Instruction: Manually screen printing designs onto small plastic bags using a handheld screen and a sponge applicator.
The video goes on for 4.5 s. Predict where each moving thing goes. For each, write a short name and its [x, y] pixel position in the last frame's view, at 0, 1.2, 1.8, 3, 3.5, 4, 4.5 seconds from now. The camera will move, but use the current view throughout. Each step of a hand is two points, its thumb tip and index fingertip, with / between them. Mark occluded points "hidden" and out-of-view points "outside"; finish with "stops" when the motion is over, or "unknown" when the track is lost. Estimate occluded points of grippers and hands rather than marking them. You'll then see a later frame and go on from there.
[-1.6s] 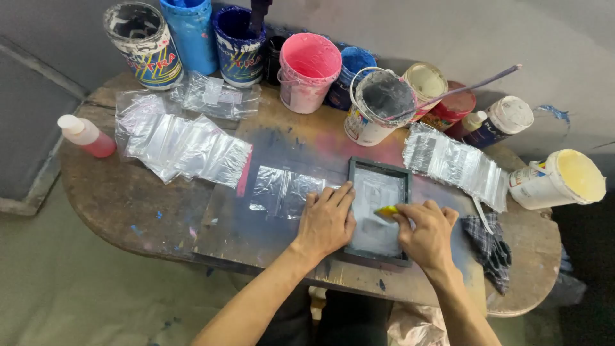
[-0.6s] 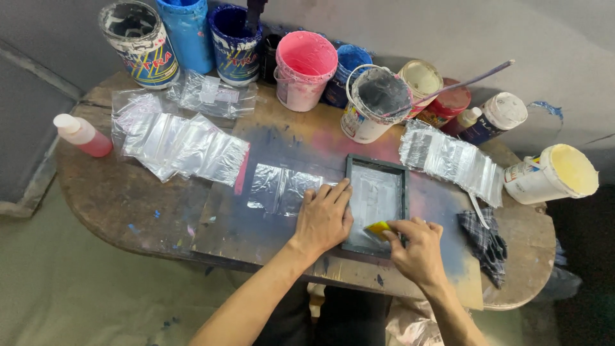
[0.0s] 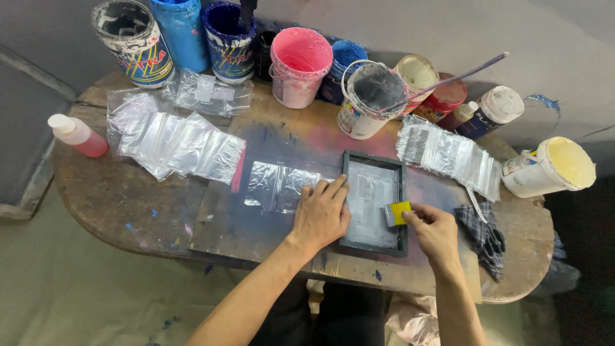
small dark screen printing frame: [372, 204] [374, 204] [376, 202] [380, 202] [381, 202] [387, 198] [418, 185]
yellow sponge applicator: [397, 213] [399, 214] [402, 213] [405, 214] [406, 213] [413, 210] [449, 200]
left hand: [344, 206]/[348, 185] [330, 204]/[335, 187] [329, 205]/[335, 192] [329, 207]/[336, 189] [330, 207]/[336, 189] [330, 207]/[334, 192] [327, 197]/[335, 193]
right hand: [402, 214]/[408, 207] [398, 228]/[407, 222] [404, 230]/[410, 222] [408, 230]/[414, 220] [409, 231]/[415, 221] [415, 228]/[421, 219] [449, 214]/[453, 208]

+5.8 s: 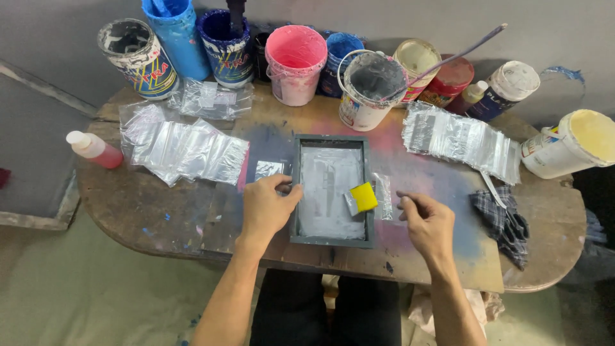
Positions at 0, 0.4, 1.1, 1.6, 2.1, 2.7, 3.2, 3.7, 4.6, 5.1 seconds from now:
left hand: [299, 187]/[291, 180] [303, 187]/[295, 181] [313, 177]/[306, 171] [313, 178]/[306, 172] [314, 179]/[307, 174] [313, 181]/[306, 175] [313, 181]/[306, 177] [303, 179]/[307, 163] [301, 184]/[311, 162] [309, 184]/[311, 163]
right hand: [404, 200]/[396, 197] [397, 196]/[390, 179] [394, 201]/[388, 181] stops

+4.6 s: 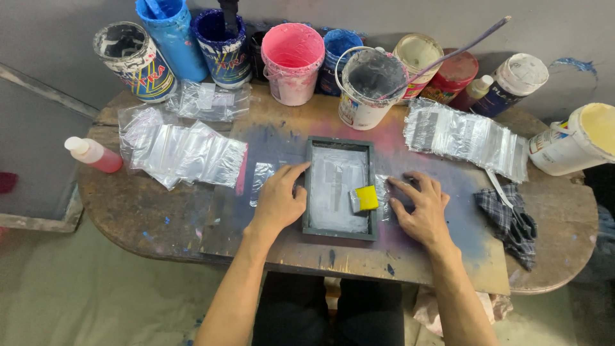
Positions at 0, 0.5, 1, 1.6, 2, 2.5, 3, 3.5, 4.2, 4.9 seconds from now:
yellow sponge applicator: [364, 199] [364, 199] [364, 199] [364, 199] [364, 199] [346, 184] [338, 173] [343, 184] [335, 200] [337, 202]
right hand: [392, 203]/[389, 180] [392, 203]/[390, 181] [393, 203]/[390, 182] [381, 195]/[385, 184] [366, 200]/[376, 200] [350, 183]/[354, 180] [340, 177]/[341, 174] [350, 187]/[348, 187] [343, 197]/[336, 199] [341, 208]/[335, 208]

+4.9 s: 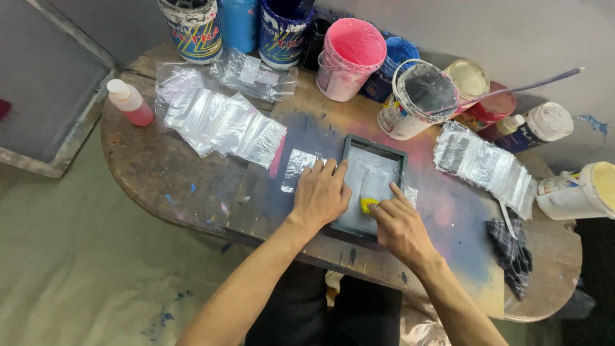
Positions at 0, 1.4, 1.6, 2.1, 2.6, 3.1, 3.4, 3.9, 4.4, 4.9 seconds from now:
yellow sponge applicator: [368, 205] [367, 209] [364, 219] [365, 180] [379, 185] [373, 199] [363, 216] [361, 175] [374, 189] [356, 197]
right hand: [375, 211]/[369, 210] [372, 214]/[366, 212] [377, 220]/[372, 219] [374, 182]/[370, 183] [390, 187]/[389, 185] [380, 204]/[377, 204] [373, 218]/[370, 217] [369, 174]/[366, 176] [385, 190]/[382, 189] [365, 197]/[358, 199]

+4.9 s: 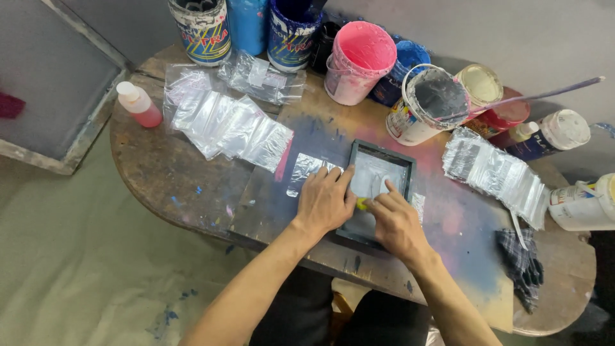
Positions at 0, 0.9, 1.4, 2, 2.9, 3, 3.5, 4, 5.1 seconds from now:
yellow sponge applicator: [362, 204] [369, 203] [386, 172] [379, 217] [378, 207] [389, 184] [381, 202] [390, 177] [388, 187]
right hand: [371, 204]/[364, 206] [378, 204]/[373, 206] [395, 170]/[393, 169] [388, 217]/[385, 215] [386, 206]/[384, 206] [398, 183]/[398, 182] [391, 202]/[389, 204] [402, 175]/[401, 176] [396, 185]/[396, 182]

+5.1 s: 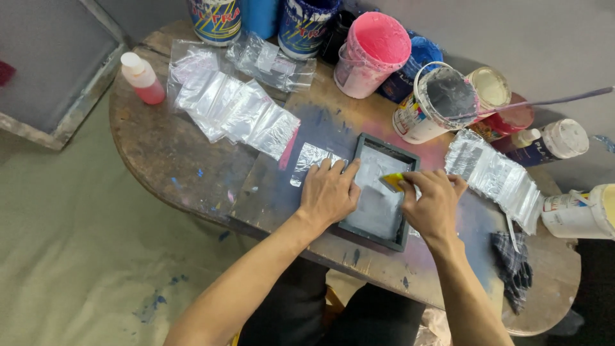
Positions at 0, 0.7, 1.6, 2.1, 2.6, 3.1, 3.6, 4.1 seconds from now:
yellow sponge applicator: [393, 182] [376, 216] [370, 205] [367, 224] [402, 207] [405, 207] stops
right hand: [401, 180]/[402, 177] [388, 213]/[384, 214] [383, 205]/[375, 210] [379, 225]/[373, 226] [412, 206]/[414, 206] [409, 209]/[412, 210] [425, 213]/[418, 206] [430, 228]/[438, 198]

